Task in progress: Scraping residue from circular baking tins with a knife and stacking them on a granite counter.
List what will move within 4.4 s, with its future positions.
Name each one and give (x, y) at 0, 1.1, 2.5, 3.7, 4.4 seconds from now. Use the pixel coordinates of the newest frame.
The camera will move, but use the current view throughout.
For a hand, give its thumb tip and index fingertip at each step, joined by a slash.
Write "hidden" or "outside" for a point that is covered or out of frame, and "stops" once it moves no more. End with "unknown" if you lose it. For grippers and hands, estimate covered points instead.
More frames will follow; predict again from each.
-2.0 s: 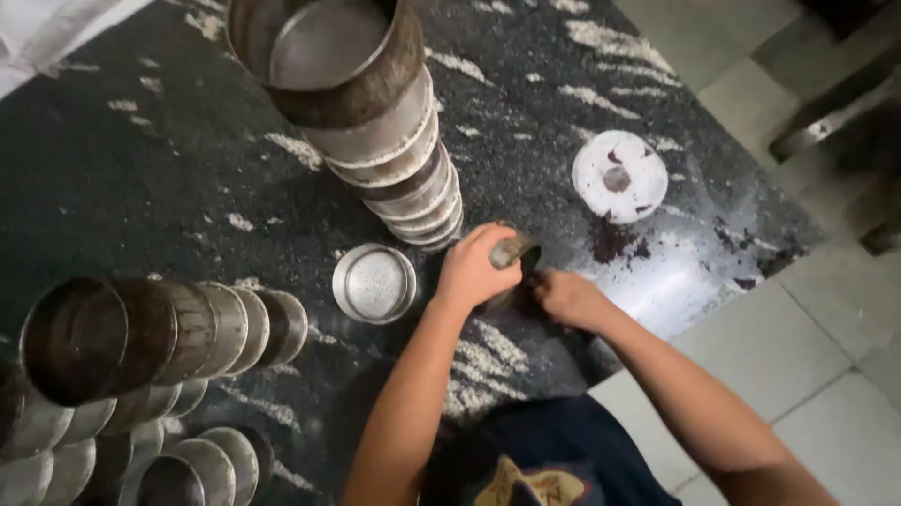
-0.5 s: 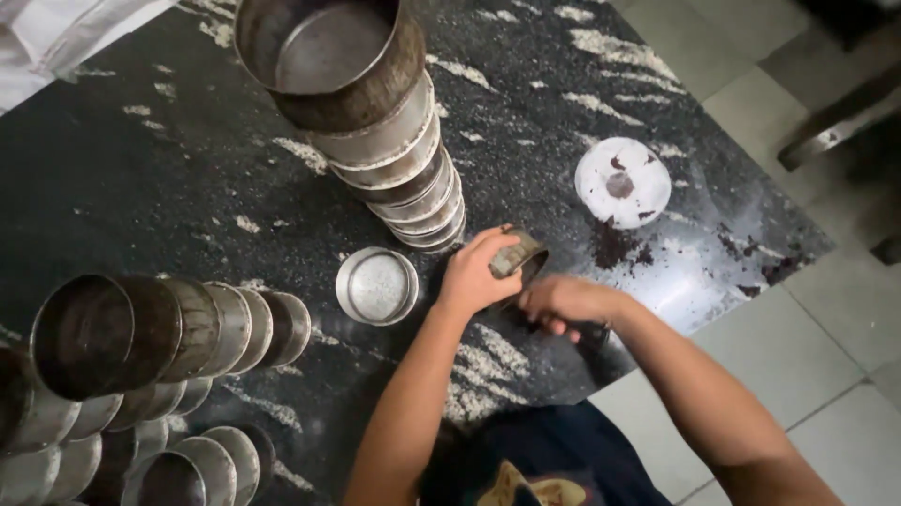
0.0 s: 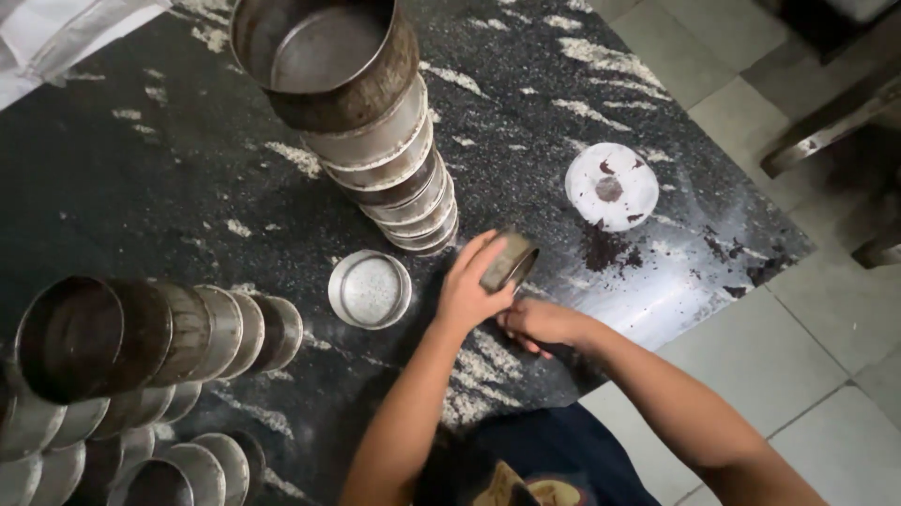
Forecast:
small tarnished round baking tin: (510, 264) (494, 270) (492, 283) (492, 286) (484, 284)
black-handled knife: (518, 329) hidden (493, 336) (511, 351) (504, 334)
left hand: (510, 283)/(500, 240) (494, 289)/(478, 259) (494, 285)/(483, 254) (493, 303)/(475, 258) (485, 304)/(467, 268)
right hand: (515, 323)/(522, 331) (518, 306)/(526, 298) (503, 337)/(495, 341) (499, 339)/(510, 348) (497, 327)/(511, 338)

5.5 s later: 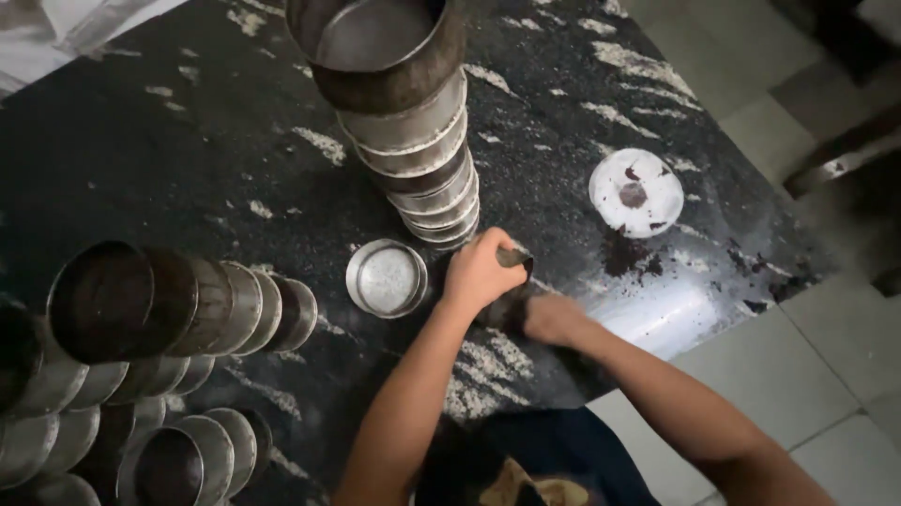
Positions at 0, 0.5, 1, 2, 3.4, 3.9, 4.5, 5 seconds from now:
small tarnished round baking tin: (511, 278) (513, 276) (514, 281) (509, 277) (524, 292) (513, 288) (503, 274) (503, 272)
black-handled knife: hidden hidden (501, 333) (502, 328) hidden (518, 333) (554, 345) (560, 334)
left hand: (521, 267)/(506, 247) (524, 268)/(510, 248) (524, 274)/(514, 255) (506, 286)/(493, 262) (522, 296)/(528, 263) (510, 273)/(499, 252) (495, 277)/(482, 255) (500, 278)/(490, 247)
right hand: (528, 315)/(537, 322) (530, 321)/(532, 328) (502, 326)/(523, 348) (505, 325)/(510, 337) (507, 337)/(514, 354) (522, 357)/(513, 310) (563, 352)/(550, 332) (563, 337)/(560, 301)

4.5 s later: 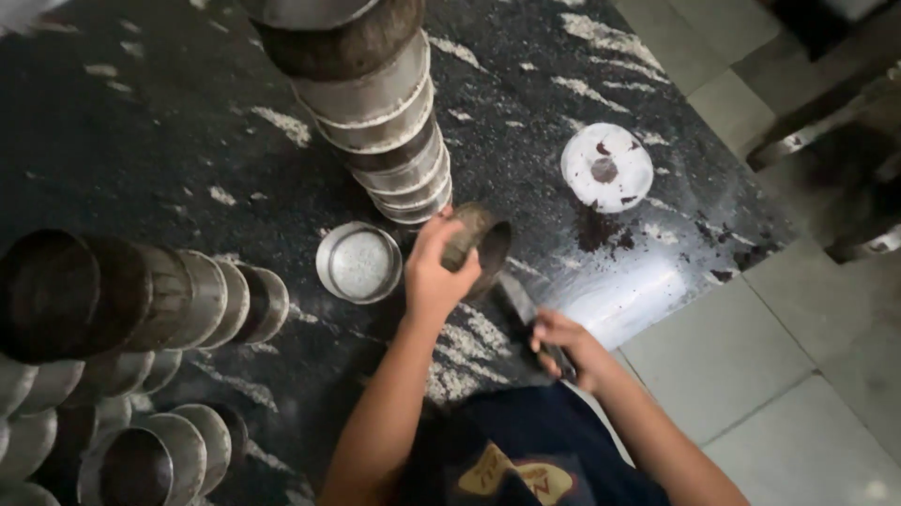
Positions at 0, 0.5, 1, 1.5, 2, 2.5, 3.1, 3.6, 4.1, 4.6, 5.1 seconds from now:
small tarnished round baking tin: (479, 250) (477, 247) (479, 282) (505, 287) (508, 294) (502, 299) (510, 295) (504, 299) (510, 309) (499, 311) (505, 306)
black-handled knife: (532, 320) (537, 310) (568, 306) (503, 330) (532, 323) (545, 332) (541, 326) (523, 326) (511, 347) (502, 356) (495, 355)
left hand: (470, 254)/(456, 231) (475, 254)/(463, 223) (476, 322)/(491, 290) (485, 292)/(474, 253) (498, 316)/(479, 258) (498, 321)/(486, 266) (505, 324)/(491, 279) (497, 322)/(485, 275) (499, 318)/(488, 274) (494, 312)/(484, 263) (496, 311)/(487, 274)
right hand: (541, 328)/(529, 308) (540, 313)/(538, 276) (561, 301)/(561, 309) (514, 345)/(498, 295) (522, 339)/(515, 288) (533, 337)/(522, 291) (541, 331)/(521, 288) (516, 337)/(519, 283) (517, 355)/(510, 289) (503, 373)/(481, 317) (507, 372)/(479, 324)

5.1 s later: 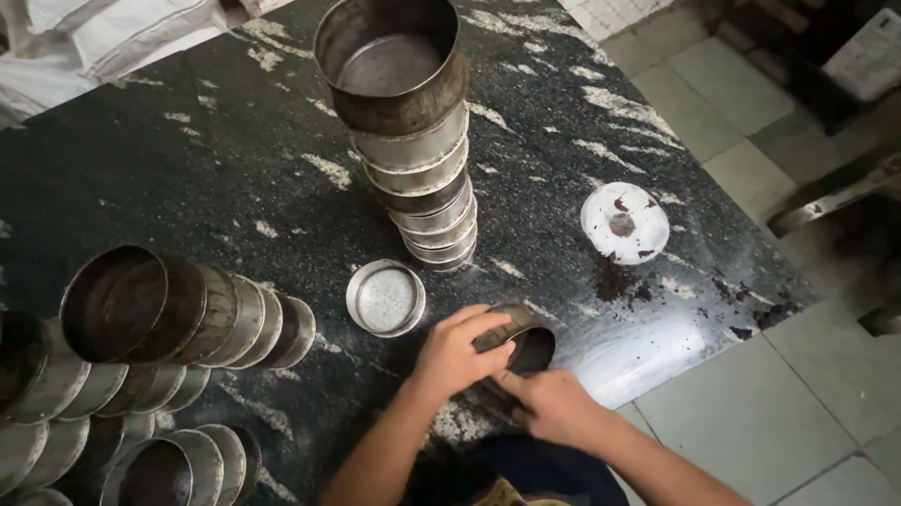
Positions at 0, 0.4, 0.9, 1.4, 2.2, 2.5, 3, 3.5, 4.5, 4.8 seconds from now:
small tarnished round baking tin: (517, 343) (488, 318) (489, 324) (518, 339) (515, 348) (520, 340) (526, 355) (523, 356) (517, 348) (514, 340)
black-handled knife: (507, 394) (543, 349) (580, 376) hidden hidden hidden hidden hidden (539, 394) (546, 385)
left hand: (508, 348)/(500, 312) (484, 308)/(473, 280) (494, 367)/(506, 327) (518, 348)/(505, 292) (515, 353)/(505, 299) (522, 366)/(508, 320) (524, 359)/(517, 304) (524, 376)/(515, 314) (512, 370)/(506, 326) (513, 384)/(502, 325)
right hand: (518, 412)/(492, 362) (541, 377)/(550, 344) (580, 364)/(563, 351) (511, 387)/(500, 377) (506, 386)/(501, 381) (536, 352)/(529, 363) (518, 400)/(516, 391) (522, 382)/(514, 381) (534, 359)/(528, 368) (539, 355)/(532, 363)

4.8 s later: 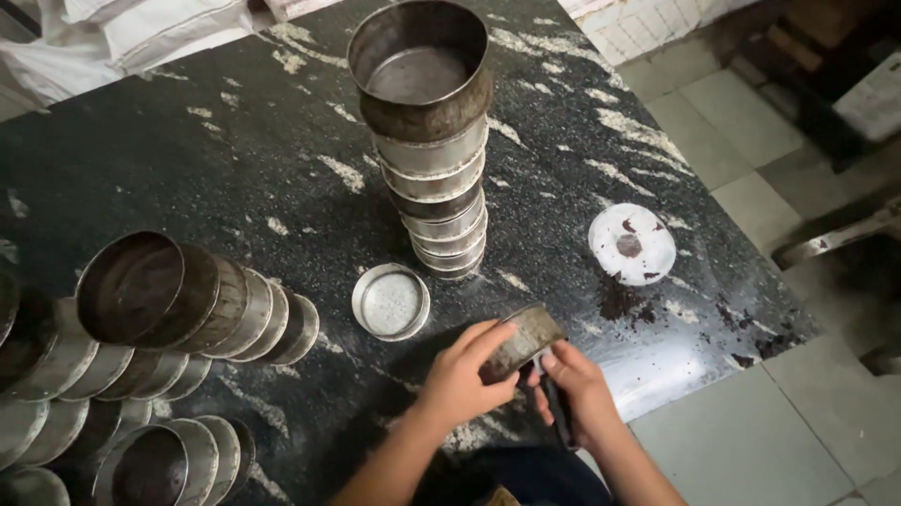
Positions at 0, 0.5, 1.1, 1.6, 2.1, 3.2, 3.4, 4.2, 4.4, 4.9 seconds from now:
small tarnished round baking tin: (522, 342) (519, 340) (483, 331) (521, 343) (515, 358) (492, 296) (483, 325) (503, 310) (489, 294) (491, 296)
black-handled knife: (549, 391) (554, 366) (595, 372) (519, 382) (517, 390) (550, 390) (573, 361) (508, 390) (517, 359) (533, 367)
left hand: (518, 386)/(511, 326) (514, 343)/(507, 304) (488, 375)/(494, 332) (512, 354)/(500, 303) (512, 356)/(502, 306) (492, 324)/(474, 282) (484, 370)/(493, 335) (489, 343)/(476, 296) (478, 325)/(461, 287) (490, 332)/(465, 283)
right hand: (544, 360)/(535, 368) (561, 391)/(537, 344) (586, 372)/(589, 360) (528, 390)/(521, 359) (511, 408)/(509, 366) (545, 389)/(548, 407) (571, 365)/(569, 379) (514, 375)/(499, 370) (515, 379)/(508, 332) (539, 383)/(521, 339)

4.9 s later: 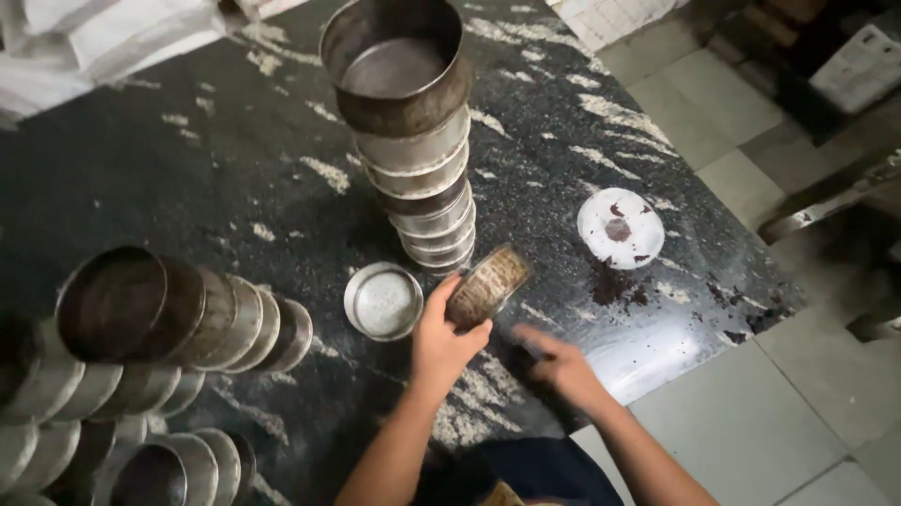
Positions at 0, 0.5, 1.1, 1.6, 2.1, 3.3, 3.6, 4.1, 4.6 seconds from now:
small tarnished round baking tin: (487, 287) (487, 325) (461, 378) (484, 379) (475, 380) (476, 417) (479, 417) (474, 407) (453, 402)
black-handled knife: (532, 357) (593, 345) (537, 335) (522, 327) (534, 344) (525, 331) (553, 312) (545, 320) (512, 342)
left hand: (488, 323)/(460, 275) (471, 358)/(465, 309) (493, 318)/(515, 280) (505, 326)/(507, 293) (506, 337)/(510, 293) (500, 333)/(503, 304) (508, 365)/(499, 307) (505, 350)/(493, 298) (484, 357)/(492, 354)
right hand: (539, 373)/(519, 329) (587, 353)/(585, 335) (546, 350)/(545, 358) (534, 344)/(548, 351) (537, 349)/(551, 354) (531, 343)/(547, 347) (556, 329)/(569, 342) (540, 333)/(556, 341) (517, 348)/(518, 362)

